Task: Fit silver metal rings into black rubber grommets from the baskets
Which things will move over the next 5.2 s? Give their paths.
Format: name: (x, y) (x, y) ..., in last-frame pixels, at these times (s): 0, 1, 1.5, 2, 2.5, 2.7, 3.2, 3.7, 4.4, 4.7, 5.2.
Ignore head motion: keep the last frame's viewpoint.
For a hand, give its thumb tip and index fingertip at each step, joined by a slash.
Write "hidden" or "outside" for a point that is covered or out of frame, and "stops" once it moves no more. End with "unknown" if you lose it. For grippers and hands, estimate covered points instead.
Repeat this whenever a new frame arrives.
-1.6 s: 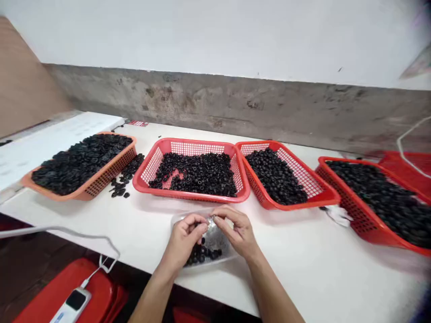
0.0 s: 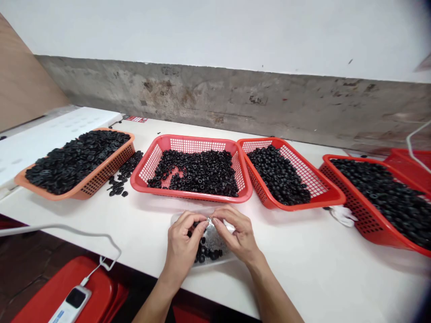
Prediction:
black rubber grommet: (207, 220) (205, 223) (199, 222) (193, 221) (193, 226) (194, 225) (197, 223) (200, 226) (206, 222) (203, 220) (200, 221)
silver metal ring: hidden hidden hidden hidden hidden hidden hidden (210, 225) (206, 222) (203, 220) (200, 221)
left hand: (205, 221)/(208, 223) (204, 224)/(207, 211) (197, 221)/(197, 216) (192, 219)/(192, 216) (195, 224)/(198, 221) (196, 224)/(198, 221) (198, 223)/(201, 221) (202, 223)/(204, 222) (207, 222)/(211, 220) (204, 219)/(208, 215) (201, 223)/(200, 209)
right hand: (215, 219)/(211, 220) (210, 224)/(211, 229) (212, 217)/(208, 219) (213, 222)/(201, 215) (218, 227)/(209, 226) (216, 224)/(214, 229) (216, 222)/(209, 221) (219, 224)/(218, 223) (209, 222)/(206, 225) (206, 218)/(199, 222) (207, 216)/(200, 219)

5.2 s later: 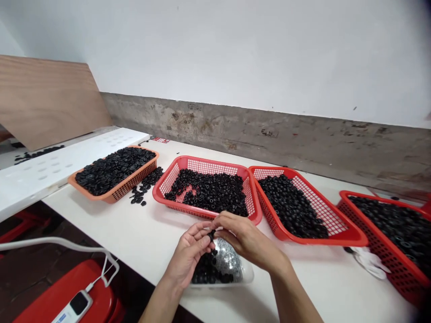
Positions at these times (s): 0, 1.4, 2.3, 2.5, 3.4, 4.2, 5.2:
black rubber grommet: (211, 235) (206, 234) (203, 234) (202, 235) (201, 233) (198, 232) (202, 238)
silver metal ring: (211, 235) (206, 234) (203, 232) hidden hidden hidden hidden
left hand: (213, 237)/(213, 225) (206, 233)/(210, 232) (203, 232)/(207, 239) (201, 232)/(205, 241) (203, 232)/(208, 236) (200, 230)/(205, 232) (204, 235)/(205, 243)
right hand: (218, 231)/(212, 233) (209, 232)/(201, 232) (202, 233)/(201, 228) (201, 234)/(199, 229) (198, 238)/(197, 229) (194, 239)/(192, 225) (197, 240)/(202, 238)

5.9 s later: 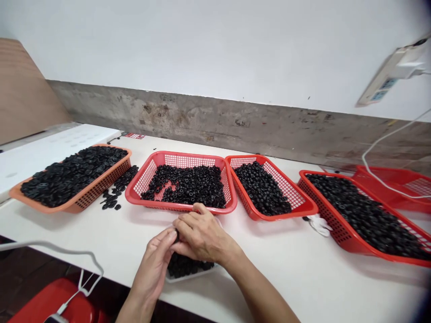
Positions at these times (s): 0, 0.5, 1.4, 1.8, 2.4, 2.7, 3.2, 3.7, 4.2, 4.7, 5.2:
black rubber grommet: (177, 233) (176, 233) (174, 240) (173, 240) (172, 240) (168, 238) (169, 233) (172, 234) (171, 237) (173, 238) (229, 219)
left hand: (179, 230)/(181, 237) (178, 231)/(179, 239) (175, 235)/(179, 247) (174, 236)/(179, 249) (173, 235)/(179, 242) (170, 235)/(176, 244) (171, 230)/(180, 233) (171, 232)/(179, 237) (170, 235)/(178, 249) (173, 237)/(177, 252) (139, 241)/(144, 232)
right hand: (165, 245)/(179, 231) (172, 239)/(174, 231) (170, 243)/(166, 237) (171, 240)/(166, 238) (171, 239)/(160, 234) (166, 247)/(160, 232) (174, 234)/(159, 230) (170, 239)/(164, 229) (170, 240)/(165, 233) (170, 244)/(169, 240) (215, 208)/(212, 196)

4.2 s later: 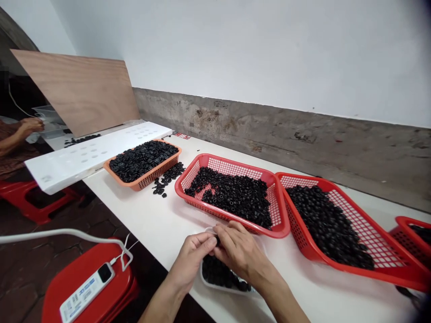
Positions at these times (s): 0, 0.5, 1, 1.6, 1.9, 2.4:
black rubber grommet: (217, 240) (218, 241) (301, 247) hidden hidden hidden
left hand: (218, 237)/(222, 254) (219, 240)/(220, 256) (184, 231)/(187, 224) (174, 275)/(175, 289) outside (161, 290)/(165, 275)
right hand: (215, 242)/(211, 233) (215, 245)/(213, 241) (277, 228)/(280, 214) outside outside outside

